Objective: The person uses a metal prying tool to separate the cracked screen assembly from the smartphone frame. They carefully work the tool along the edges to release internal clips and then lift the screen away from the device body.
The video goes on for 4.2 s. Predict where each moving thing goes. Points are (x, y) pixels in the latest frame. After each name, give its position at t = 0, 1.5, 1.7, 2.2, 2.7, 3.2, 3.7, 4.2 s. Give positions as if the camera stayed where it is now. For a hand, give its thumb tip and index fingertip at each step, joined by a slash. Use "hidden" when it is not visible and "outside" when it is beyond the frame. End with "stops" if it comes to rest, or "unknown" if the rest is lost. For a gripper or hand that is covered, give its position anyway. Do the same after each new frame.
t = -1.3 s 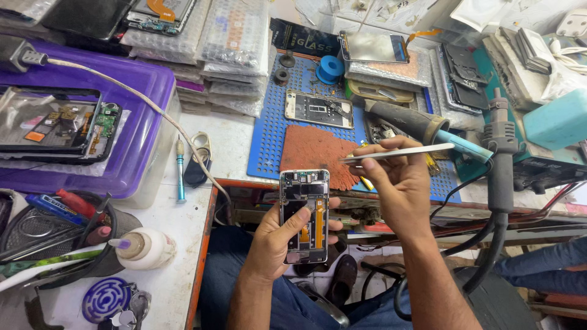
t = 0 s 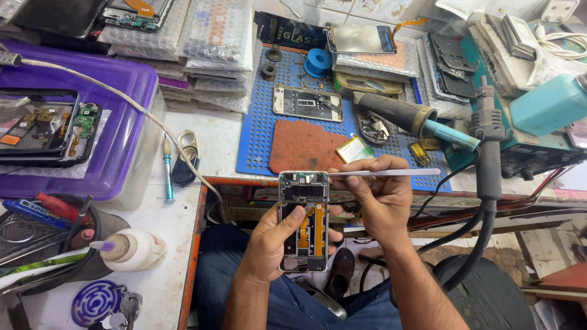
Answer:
white smartphone with cracked screen: (304, 221) (315, 226) (315, 227) (314, 227) (316, 228) (320, 233) (313, 224) (309, 224)
long metal tweezers (prying tool): (385, 172) (395, 192) (387, 184) (388, 206) (374, 167) (359, 149) (376, 136) (383, 173)
left hand: (299, 206)/(321, 194) (317, 223)/(335, 206) (318, 223)/(336, 209) (316, 223)/(333, 210) (317, 223)/(334, 208) (321, 229)/(340, 214) (311, 210)/(326, 202) (295, 204)/(323, 196)
right hand: (355, 180)/(372, 166) (363, 201)/(383, 173) (356, 197)/(372, 170) (346, 206)/(353, 189) (353, 187)/(356, 154) (347, 177)/(338, 151) (349, 159)/(359, 131) (374, 192)/(367, 173)

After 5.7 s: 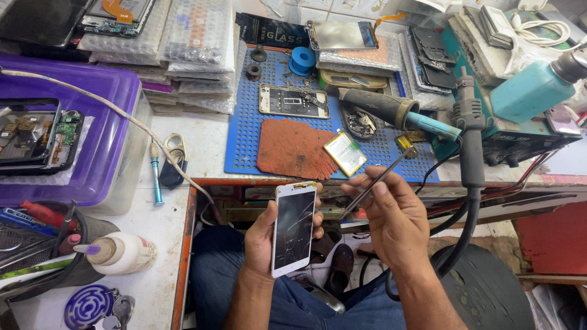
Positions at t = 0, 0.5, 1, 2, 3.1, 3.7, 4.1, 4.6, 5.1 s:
white smartphone with cracked screen: (293, 229) (301, 234) (305, 237) (308, 239) (310, 229) (295, 227) (287, 222) (303, 216) (302, 214)
long metal tweezers (prying tool): (374, 183) (363, 164) (364, 181) (352, 185) (361, 255) (356, 229) (343, 222) (352, 210) (366, 218)
left hand: (268, 200)/(314, 188) (270, 197)/(322, 199) (275, 200)/(327, 200) (280, 212)/(327, 199) (300, 228)/(321, 195) (266, 197)/(305, 180) (256, 198)/(293, 176) (303, 239)/(297, 180) (307, 239)/(300, 180)
right hand: (383, 189)/(372, 175) (341, 180)/(356, 156) (349, 192)/(361, 176) (349, 190)/(351, 178) (325, 232)/(324, 227) (325, 224)/(326, 213) (331, 232)/(328, 219) (330, 212)/(327, 197) (323, 215)/(334, 191)

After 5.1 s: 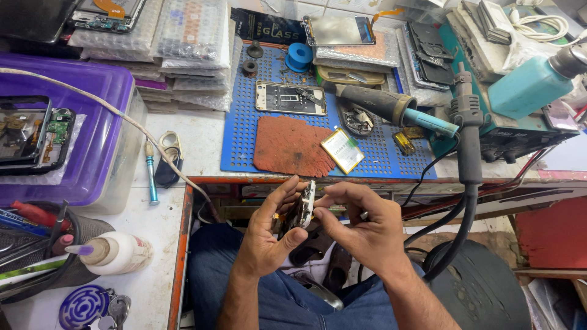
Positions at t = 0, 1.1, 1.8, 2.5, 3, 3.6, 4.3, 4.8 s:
long metal tweezers (prying tool): (363, 215) (369, 200) (356, 201) (346, 203) (348, 201) (345, 194) (346, 186) (352, 200)
left hand: (305, 237)/(297, 178) (314, 243)/(312, 206) (313, 247)/(312, 208) (305, 241)/(305, 205) (305, 242)/(307, 209) (301, 233)/(302, 199) (283, 220)/(293, 191) (298, 230)/(297, 193)
right hand: (321, 213)/(331, 188) (327, 215)/(343, 182) (328, 217)/(342, 186) (321, 217)/(339, 193) (323, 219)/(341, 194) (319, 211)/(336, 188) (312, 200)/(330, 175) (314, 210)/(337, 183)

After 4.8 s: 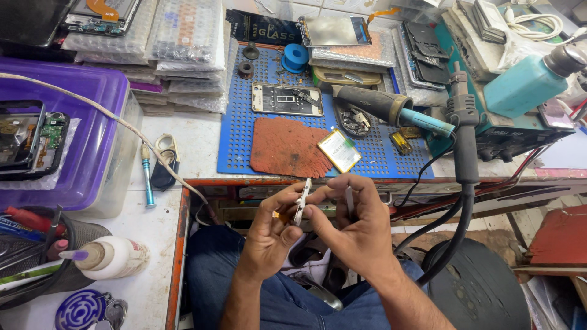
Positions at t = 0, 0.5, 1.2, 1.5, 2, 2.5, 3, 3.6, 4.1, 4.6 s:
white smartphone with cracked screen: (300, 208) (304, 211) (307, 209) (301, 210) (297, 204) (297, 205) (295, 204) (295, 208) (295, 208) (299, 175)
long metal tweezers (prying tool): (349, 200) (354, 200) (353, 194) (362, 178) (380, 211) (373, 226) (370, 217) (365, 217) (373, 230) (375, 192)
left hand: (296, 230)/(295, 193) (317, 245)/(308, 202) (328, 237)/(296, 191) (322, 227)/(288, 185) (318, 221)/(285, 183) (320, 221)/(288, 183) (318, 221)/(292, 182) (318, 228)/(297, 195) (323, 222)/(290, 186) (324, 183)/(287, 154)
right hand: (312, 210)/(334, 184) (324, 215)/(346, 187) (337, 205)/(342, 185) (363, 187)/(351, 171) (365, 214)/(386, 200) (355, 224)/(379, 218) (360, 219)/(377, 207) (358, 220)/(370, 206) (361, 229)/(382, 219) (361, 192)/(384, 183)

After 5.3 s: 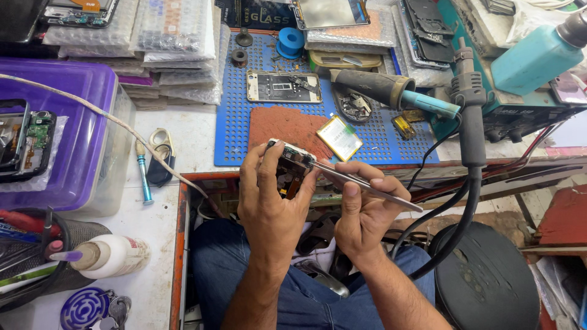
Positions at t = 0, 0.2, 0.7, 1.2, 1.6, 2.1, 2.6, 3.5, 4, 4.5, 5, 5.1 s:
white smartphone with cracked screen: (291, 166) (291, 166) (289, 165) (289, 167) (318, 196) (320, 203) (321, 209) (309, 226) (305, 225) (298, 216) (299, 221) (298, 223)
long metal tweezers (prying tool): (367, 186) (367, 186) (365, 167) (367, 171) (389, 144) (377, 174) (376, 176) (325, 191) (332, 188) (361, 147) (396, 146) (386, 152)
left hand: (318, 172)/(278, 145) (317, 172)/(279, 144) (315, 173)/(288, 148) (316, 180)/(291, 156) (344, 219)/(320, 185) (343, 236)/(323, 196) (343, 241)/(323, 202) (293, 197)/(315, 169) (289, 190)/(319, 173) (264, 172)/(317, 170) stops
right hand: (350, 187)/(373, 177) (349, 186)/(373, 177) (357, 171)/(372, 158) (357, 175)/(372, 160) (374, 162)/(364, 147) (343, 206)/(341, 182) (341, 208)/(356, 183) (321, 203)/(314, 183) (324, 203)/(328, 182) (363, 166)/(345, 148) (399, 151)/(397, 132) (380, 162)/(393, 135)

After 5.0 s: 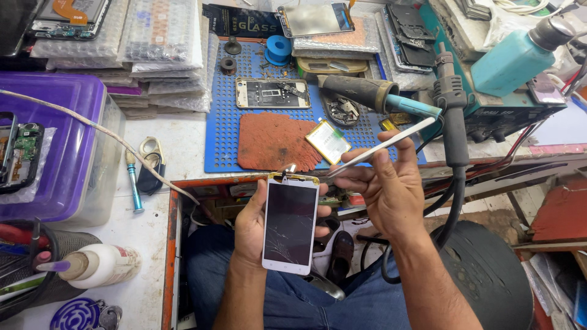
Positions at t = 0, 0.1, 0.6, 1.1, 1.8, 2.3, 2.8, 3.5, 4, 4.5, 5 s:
white smartphone with cracked screen: (290, 224) (289, 226) (289, 225) (287, 226) (291, 222) (290, 221) (287, 221) (288, 219) (287, 219) (287, 219) (277, 219)
long metal tweezers (prying tool): (381, 147) (372, 153) (373, 165) (356, 162) (331, 202) (319, 193) (317, 205) (310, 191) (299, 202) (310, 218) (364, 192)
left hand: (257, 179)/(307, 174) (256, 180)/(306, 174) (258, 178)/(303, 171) (258, 177)/(307, 174) (265, 190)/(293, 168) (263, 189)/(292, 169) (265, 192)/(291, 170) (268, 194)/(293, 172) (265, 190)/(290, 169) (262, 189)/(289, 169) (241, 182)/(289, 173)
right hand: (384, 152)/(381, 133) (366, 163)/(378, 137) (345, 178)/(372, 152) (339, 176)/(356, 155) (316, 191)/(316, 175) (315, 190)/(314, 181) (307, 194)/(304, 176) (313, 191)/(308, 176) (305, 192)/(307, 176) (307, 187)/(316, 179) (333, 183)/(333, 172)

